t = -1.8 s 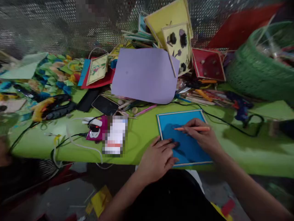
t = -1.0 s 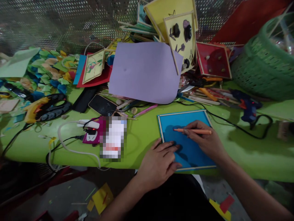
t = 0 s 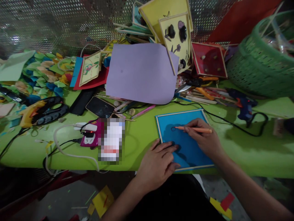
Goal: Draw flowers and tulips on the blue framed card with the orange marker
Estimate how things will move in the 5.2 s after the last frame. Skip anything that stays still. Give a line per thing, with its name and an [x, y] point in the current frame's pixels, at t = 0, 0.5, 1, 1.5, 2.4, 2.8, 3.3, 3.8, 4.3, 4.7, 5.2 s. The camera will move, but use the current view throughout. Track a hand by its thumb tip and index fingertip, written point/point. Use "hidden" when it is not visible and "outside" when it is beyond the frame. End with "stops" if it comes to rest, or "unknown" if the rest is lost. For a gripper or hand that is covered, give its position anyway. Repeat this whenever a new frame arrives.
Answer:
orange marker: [194, 129] [195, 131] [192, 131] [207, 123] [209, 123] [200, 121] [192, 127] [190, 128] [190, 127] [194, 126] [193, 127]
left hand: [179, 165]/[176, 162] [179, 165]/[176, 162] [179, 165]/[176, 161] [192, 171]/[184, 162] [198, 124]/[200, 124] [165, 119]/[164, 116] stops
right hand: [184, 126]/[186, 129] [185, 127]/[188, 131] [182, 129]/[185, 131] [199, 119]/[197, 119] [190, 122]/[189, 121] [191, 121]/[188, 119] [182, 127]/[186, 128] [180, 128]/[184, 128] [180, 127]/[184, 128] [184, 124]/[189, 128] [183, 125]/[188, 128]

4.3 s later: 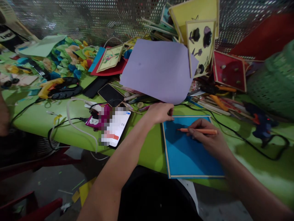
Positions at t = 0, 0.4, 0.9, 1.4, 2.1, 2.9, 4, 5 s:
orange marker: [198, 131] [203, 131] [201, 131] [203, 131] [203, 132] [204, 132] [202, 134] [198, 134]
right hand: [187, 128]/[191, 131] [192, 127]/[196, 132] [191, 127]/[195, 131] [192, 127]/[196, 132] [193, 129]/[196, 132] [193, 129]/[197, 132] [190, 131]/[196, 135] [186, 131]/[191, 134]

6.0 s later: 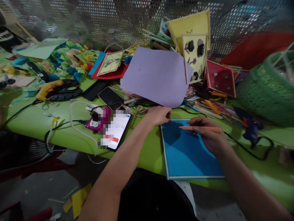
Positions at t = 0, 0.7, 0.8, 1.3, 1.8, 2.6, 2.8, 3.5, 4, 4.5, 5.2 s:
orange marker: [200, 128] [194, 132] [194, 132] [193, 132] [194, 131] [197, 132] [197, 131] [200, 133] [200, 134] [201, 135] [198, 136]
right hand: [192, 127]/[191, 123] [184, 130]/[187, 131] [184, 130]/[187, 131] [183, 130]/[186, 131] [185, 129]/[187, 131] [187, 129]/[191, 132] [187, 129]/[191, 131] [190, 130]/[194, 133] [190, 132]/[193, 135] [191, 132]/[194, 135] [188, 134]/[192, 137]

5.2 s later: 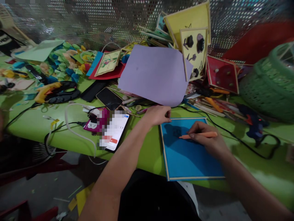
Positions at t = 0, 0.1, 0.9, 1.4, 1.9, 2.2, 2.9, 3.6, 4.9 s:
orange marker: [198, 136] [198, 135] [196, 138] [193, 136] [194, 136] [191, 136] [193, 133] [202, 130] [207, 123]
left hand: [170, 121]/[168, 118] [170, 121]/[168, 118] [169, 121]/[168, 118] [170, 121]/[168, 118] [169, 121]/[168, 118] [170, 121]/[168, 118] [170, 121]/[168, 117] [169, 121]/[168, 117] [167, 115]/[168, 113]
right hand: [189, 134]/[192, 136] [188, 134]/[192, 136] [186, 136]/[191, 138] [183, 135]/[187, 137] [184, 134]/[188, 137] [182, 135]/[184, 136] [184, 131]/[186, 133] [193, 127]/[194, 128] [205, 118]/[200, 120]

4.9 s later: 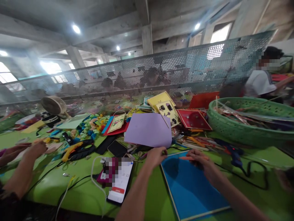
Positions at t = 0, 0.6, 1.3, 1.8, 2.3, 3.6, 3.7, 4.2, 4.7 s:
orange marker: [194, 159] [193, 160] [196, 161] [195, 169] [195, 172] stops
right hand: [190, 155]/[190, 158] [189, 156]/[188, 161] [190, 160]/[190, 159] [187, 167]/[191, 169] [186, 169]/[191, 173] stops

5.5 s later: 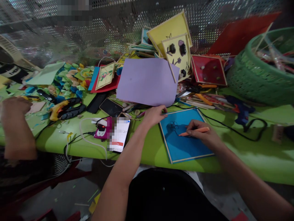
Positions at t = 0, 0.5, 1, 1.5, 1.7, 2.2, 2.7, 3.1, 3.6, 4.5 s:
orange marker: [194, 131] [199, 134] [195, 129] [191, 129] [191, 130] [191, 130] [192, 132] [194, 133] [198, 135] [201, 134]
right hand: [185, 131]/[191, 132] [191, 134]/[197, 136] [187, 128]/[191, 129] [184, 128]/[188, 130] [183, 129]/[188, 130] [184, 130]/[188, 132] [185, 132]/[190, 134] [186, 133]/[191, 134] [187, 133]/[195, 136] [192, 133]/[198, 135]

